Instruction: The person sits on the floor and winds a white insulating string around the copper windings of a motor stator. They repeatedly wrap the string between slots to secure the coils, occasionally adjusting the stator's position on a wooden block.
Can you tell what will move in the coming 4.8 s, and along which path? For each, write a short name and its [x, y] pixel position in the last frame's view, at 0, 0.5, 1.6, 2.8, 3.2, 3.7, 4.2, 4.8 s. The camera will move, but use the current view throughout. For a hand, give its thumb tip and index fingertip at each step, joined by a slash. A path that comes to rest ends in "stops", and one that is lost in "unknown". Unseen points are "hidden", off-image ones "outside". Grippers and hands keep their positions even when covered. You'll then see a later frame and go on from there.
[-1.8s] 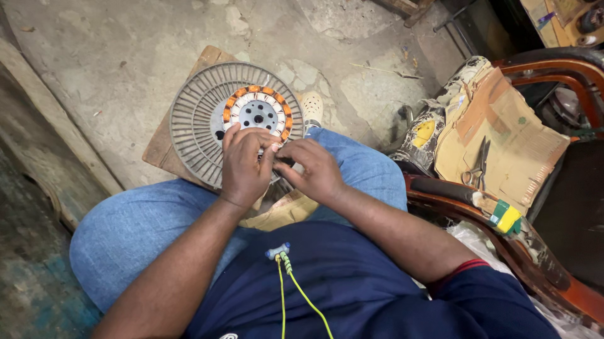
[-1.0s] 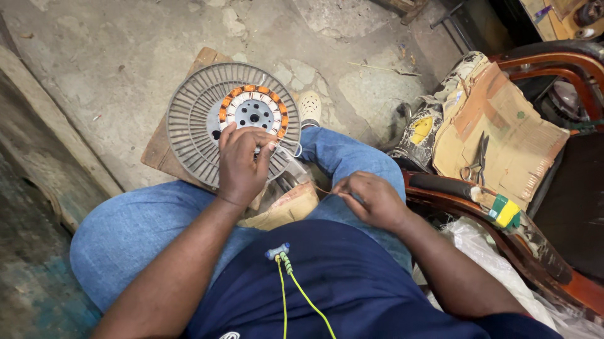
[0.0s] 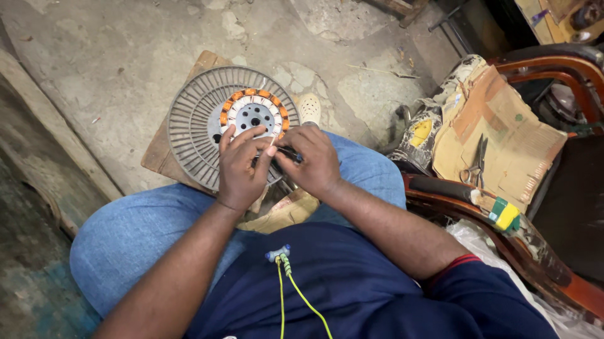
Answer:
white insulating string: [274, 141] [278, 148] [276, 145] [286, 150] [291, 165] [287, 157] [285, 154] [285, 160]
left hand: [272, 148]/[270, 149] [270, 152]/[273, 145] [273, 156]/[269, 152] [276, 157]/[279, 144] [276, 157]/[279, 145] [275, 155]/[272, 134] [279, 151]/[274, 140] [282, 142]/[260, 116]
right hand: [278, 154]/[283, 143] [283, 157]/[285, 150] [283, 147]/[284, 138] [288, 157]/[294, 146] [314, 182]/[307, 173] [298, 175]/[297, 152] [291, 161]/[287, 155] [290, 171]/[284, 173]

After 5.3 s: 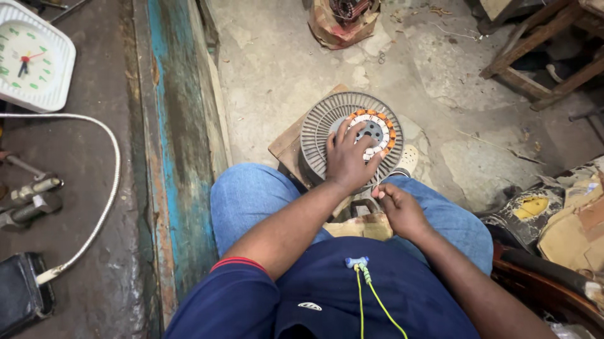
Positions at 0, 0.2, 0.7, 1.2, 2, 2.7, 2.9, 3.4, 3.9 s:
white insulating string: [377, 179] [376, 177] [379, 179] [377, 180] [387, 177] [390, 198] [390, 202] [402, 198] [401, 197]
left hand: [384, 153]/[375, 143] [385, 154]/[376, 146] [386, 158]/[376, 145] [378, 160]/[374, 142] [369, 159]/[369, 146] [374, 163]/[372, 145] [378, 164]/[372, 147] [382, 160]/[376, 146] [381, 154]/[373, 146]
right hand: [377, 192]/[373, 195] [375, 191]/[372, 193] [380, 191]/[375, 191] [379, 195]/[372, 191] [400, 199]/[388, 196] [413, 244]/[405, 242] [408, 249]/[402, 246] [424, 246]/[415, 242] [428, 243]/[423, 233]

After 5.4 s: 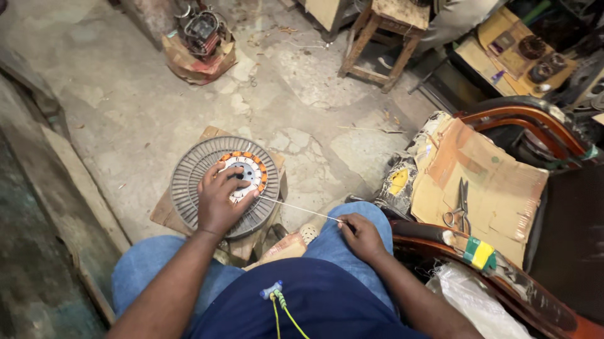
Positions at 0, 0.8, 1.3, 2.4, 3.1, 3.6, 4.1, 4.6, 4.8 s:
white insulating string: [298, 208] [305, 206] [309, 213] [311, 220] [314, 213] [311, 214] [311, 216] [312, 217] [314, 212]
left hand: [257, 194]/[246, 187] [259, 194]/[251, 186] [267, 203]/[251, 188] [265, 197]/[255, 182] [255, 201]/[254, 188] [243, 205]/[249, 189] [241, 207]/[247, 188] [242, 210]/[247, 190] [245, 216]/[247, 187]
right hand: [336, 222]/[336, 216] [341, 220]/[344, 201] [349, 229]/[350, 222] [352, 237]/[354, 234] [365, 232]/[368, 228] [364, 238]/[366, 236] [361, 244]/[365, 243] [362, 244]/[365, 242] [368, 236]/[368, 229]

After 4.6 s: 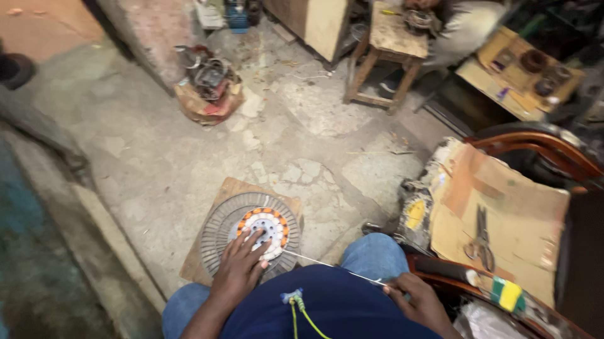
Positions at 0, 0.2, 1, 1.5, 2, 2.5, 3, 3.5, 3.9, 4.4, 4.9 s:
white insulating string: [334, 267] [335, 264] [327, 267] [331, 272] [325, 260] [322, 254] [328, 279] [322, 266] [301, 256] [290, 256] [284, 262]
motor stator with copper windings: [262, 233] [262, 233] [263, 230] [262, 229] [263, 230] [264, 257] [268, 263] [263, 231] [263, 234] [262, 239] [259, 247]
left hand: [266, 263]/[269, 242] [270, 269]/[268, 241] [272, 269]/[268, 236] [271, 265]/[267, 232] [273, 267]/[267, 234] [271, 296]/[268, 263] [274, 303]/[272, 270] [275, 282]/[265, 246] [277, 281]/[266, 247] [274, 281]/[267, 251] [270, 283]/[264, 256]
right hand: [385, 289]/[388, 286] [390, 280]/[389, 273] [377, 290]/[376, 283] [382, 298]/[380, 288] [367, 265]/[369, 261] [369, 255]/[370, 253] [376, 297]/[376, 294] [374, 290]/[375, 287] [354, 278]/[356, 254] [290, 260]/[297, 249] [285, 271]/[288, 258]

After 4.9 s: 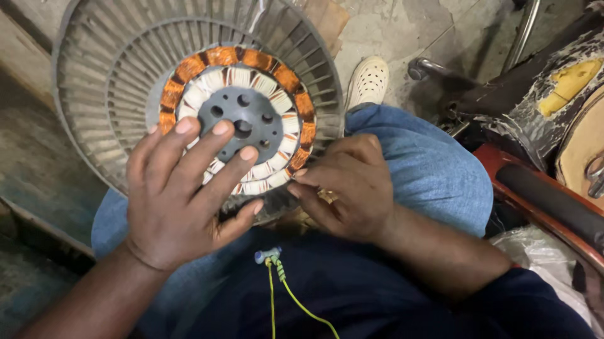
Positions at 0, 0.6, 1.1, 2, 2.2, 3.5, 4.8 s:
white insulating string: [293, 176] [289, 183] [284, 189] [280, 190] [280, 190] [295, 164] [295, 177]
motor stator with copper windings: [240, 124] [230, 124] [227, 131] [217, 136] [219, 137] [246, 102] [247, 86]
left hand: [260, 198]/[251, 153] [256, 198]/[243, 152] [254, 202]/[240, 156] [246, 203]/[233, 157] [247, 203]/[233, 157] [261, 182]/[258, 126] [274, 168]/[255, 93]
right hand: [291, 185]/[304, 175] [298, 199]/[298, 187] [299, 210]/[294, 190] [295, 209]/[287, 190] [298, 209]/[291, 195] [302, 172]/[303, 167] [283, 183]/[288, 169]

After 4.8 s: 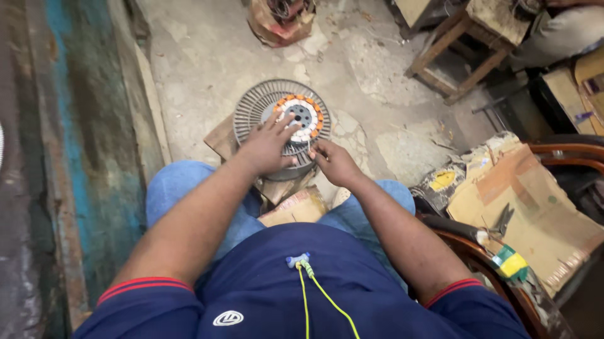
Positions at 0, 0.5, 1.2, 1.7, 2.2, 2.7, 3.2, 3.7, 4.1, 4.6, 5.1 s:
white insulating string: [310, 148] [314, 152] [312, 148] [299, 159] [298, 169] [299, 168] [326, 187] [359, 188] [356, 193] [349, 176] [352, 203]
left hand: [294, 163]/[299, 123] [302, 167]/[299, 128] [303, 176]/[298, 128] [283, 184]/[290, 136] [298, 160]/[288, 129] [294, 157]/[287, 127] [296, 156]/[286, 128] [295, 155]/[287, 126] [320, 201]/[331, 184] [317, 190]/[332, 167] [353, 196]/[357, 189]
right hand: [304, 149]/[306, 148] [312, 159]/[314, 159] [307, 152]/[309, 155] [294, 164]/[294, 165] [302, 178]/[298, 179] [301, 183]/[299, 183] [359, 230]/[355, 224] [433, 243]/[434, 231] [460, 224]/[459, 216] [391, 187]/[388, 182] [357, 200]/[352, 194]

